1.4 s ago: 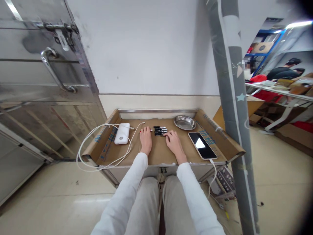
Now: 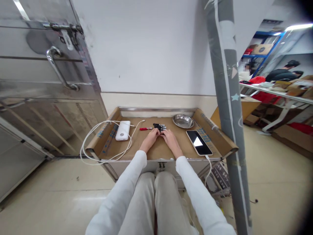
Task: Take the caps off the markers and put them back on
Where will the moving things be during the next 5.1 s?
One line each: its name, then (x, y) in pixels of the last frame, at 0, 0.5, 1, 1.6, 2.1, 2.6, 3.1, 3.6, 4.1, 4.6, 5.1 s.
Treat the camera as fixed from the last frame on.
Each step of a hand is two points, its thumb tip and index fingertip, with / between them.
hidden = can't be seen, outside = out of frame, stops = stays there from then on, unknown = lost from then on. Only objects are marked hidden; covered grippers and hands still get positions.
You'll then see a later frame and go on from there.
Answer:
black marker: (160, 134) (158, 135) (154, 131) (147, 130) (145, 131) stops
black marker: (161, 129) (161, 129) (161, 129) (161, 129) (158, 129) (159, 129) (159, 130) (159, 130) (160, 129) (160, 130) (160, 136)
left hand: (158, 134)/(160, 135) (162, 136)/(162, 134) (157, 131)/(157, 130) (151, 130)/(149, 127) (154, 132)/(155, 129) (159, 132)/(159, 132) (159, 131)/(160, 130) (158, 131)/(160, 130) (159, 131)/(160, 130) (159, 131)/(160, 131) (163, 136)/(161, 135)
right hand: (161, 135)/(160, 135) (168, 130)/(166, 130) (162, 136)/(160, 124) (161, 133)/(157, 130) (164, 132)/(162, 131) (165, 132)/(164, 133) (165, 132)/(164, 133) (164, 132)/(162, 133) (166, 130)/(164, 130) (163, 132)/(161, 130) (168, 129)/(167, 128)

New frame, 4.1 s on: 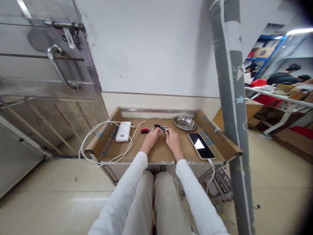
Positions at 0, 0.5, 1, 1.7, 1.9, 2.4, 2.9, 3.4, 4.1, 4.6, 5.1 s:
black marker: (161, 131) (161, 131) (161, 138) (156, 134) (149, 132) (146, 134) stops
black marker: (161, 128) (161, 128) (161, 128) (161, 128) (161, 128) (161, 128) (161, 131) (160, 130) (161, 130) (158, 135) (157, 133)
left hand: (160, 132)/(162, 132) (161, 133)/(161, 132) (164, 138)/(162, 137) (159, 135)/(160, 132) (154, 133)/(154, 132) (150, 135)/(151, 132) (158, 133)/(158, 133) (159, 134)/(159, 134) (160, 134)/(162, 130) (161, 136)/(160, 136) (158, 135)/(158, 135)
right hand: (167, 132)/(165, 132) (165, 133)/(162, 131) (170, 131)/(168, 130) (165, 137)/(160, 127) (165, 136)/(162, 125) (162, 134)/(159, 130) (165, 133)/(162, 131) (164, 134)/(162, 134) (164, 134)/(163, 135) (170, 132)/(168, 132) (166, 133)/(162, 131)

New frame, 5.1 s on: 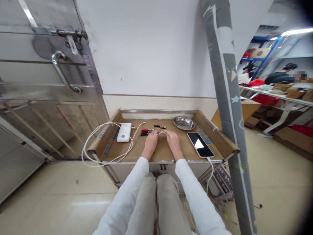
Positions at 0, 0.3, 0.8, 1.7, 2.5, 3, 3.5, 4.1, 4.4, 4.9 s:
black marker: (157, 133) (151, 132) (145, 134) (146, 137) stops
left hand: (158, 135)/(158, 135) (154, 133)/(154, 133) (148, 136)/(149, 133) (158, 133)/(161, 133) (161, 133)/(163, 133) (160, 133)/(162, 133) (162, 133)/(163, 134) (162, 133)/(162, 133) (162, 133)/(163, 134) (161, 130)/(163, 126)
right hand: (166, 133)/(162, 131) (163, 134)/(159, 127) (163, 131)/(161, 128) (167, 133)/(166, 133) (168, 132)/(167, 133) (168, 132)/(167, 133) (169, 132)/(168, 133) (169, 133)/(168, 133) (168, 133)/(167, 133) (168, 131)/(167, 131)

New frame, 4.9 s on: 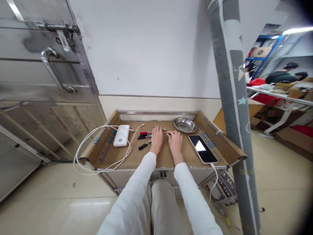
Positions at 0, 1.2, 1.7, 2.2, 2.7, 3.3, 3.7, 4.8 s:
black marker: (160, 129) (148, 143) (145, 141) (145, 142) (144, 140) (160, 134) stops
left hand: (160, 133)/(162, 128) (151, 144)/(151, 142) (151, 142)/(153, 139) (157, 145)/(158, 146) (148, 143)/(146, 141) (163, 135)/(163, 132) (160, 132)/(161, 131) (158, 133)/(160, 132)
right hand: (169, 134)/(167, 134) (163, 142)/(163, 130) (164, 143)/(161, 138) (165, 143)/(161, 139) (164, 141)/(161, 139) (167, 138)/(162, 134) (167, 138)/(162, 132) (163, 137)/(159, 134)

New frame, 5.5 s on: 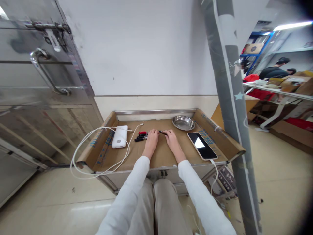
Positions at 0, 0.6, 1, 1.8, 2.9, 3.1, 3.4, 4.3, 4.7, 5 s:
black marker: (140, 140) (140, 140) (140, 140) (140, 140) (161, 135) stops
left hand: (158, 134)/(159, 135) (159, 135)/(160, 135) (159, 134)/(161, 135) (156, 134)/(157, 134) (163, 137)/(163, 136) (162, 135)/(161, 133) (160, 134)/(159, 131) (157, 133)/(158, 131) (157, 135)/(160, 134) (164, 139)/(165, 137)

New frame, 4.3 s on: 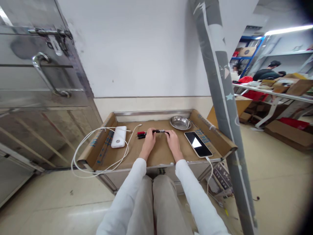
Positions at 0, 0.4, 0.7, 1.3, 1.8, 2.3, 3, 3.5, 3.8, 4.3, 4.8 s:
black marker: (142, 138) (142, 138) (142, 138) (157, 135) stops
left hand: (155, 132)/(156, 131) (155, 134)/(158, 134) (161, 138)/(163, 137) (158, 138)/(158, 138) (157, 138)/(160, 137) (155, 137)/(156, 137) (153, 137)/(156, 137) (153, 136)/(156, 135) (154, 137)/(156, 136) (147, 135)/(147, 135) (147, 136)/(147, 135)
right hand: (167, 133)/(164, 132) (166, 134)/(164, 133) (166, 134)/(164, 134) (166, 134)/(164, 134) (164, 135)/(162, 134) (163, 136)/(161, 135) (166, 136)/(163, 137) (168, 136)/(165, 135) (167, 137)/(163, 135) (168, 136)/(165, 135) (163, 138)/(158, 136)

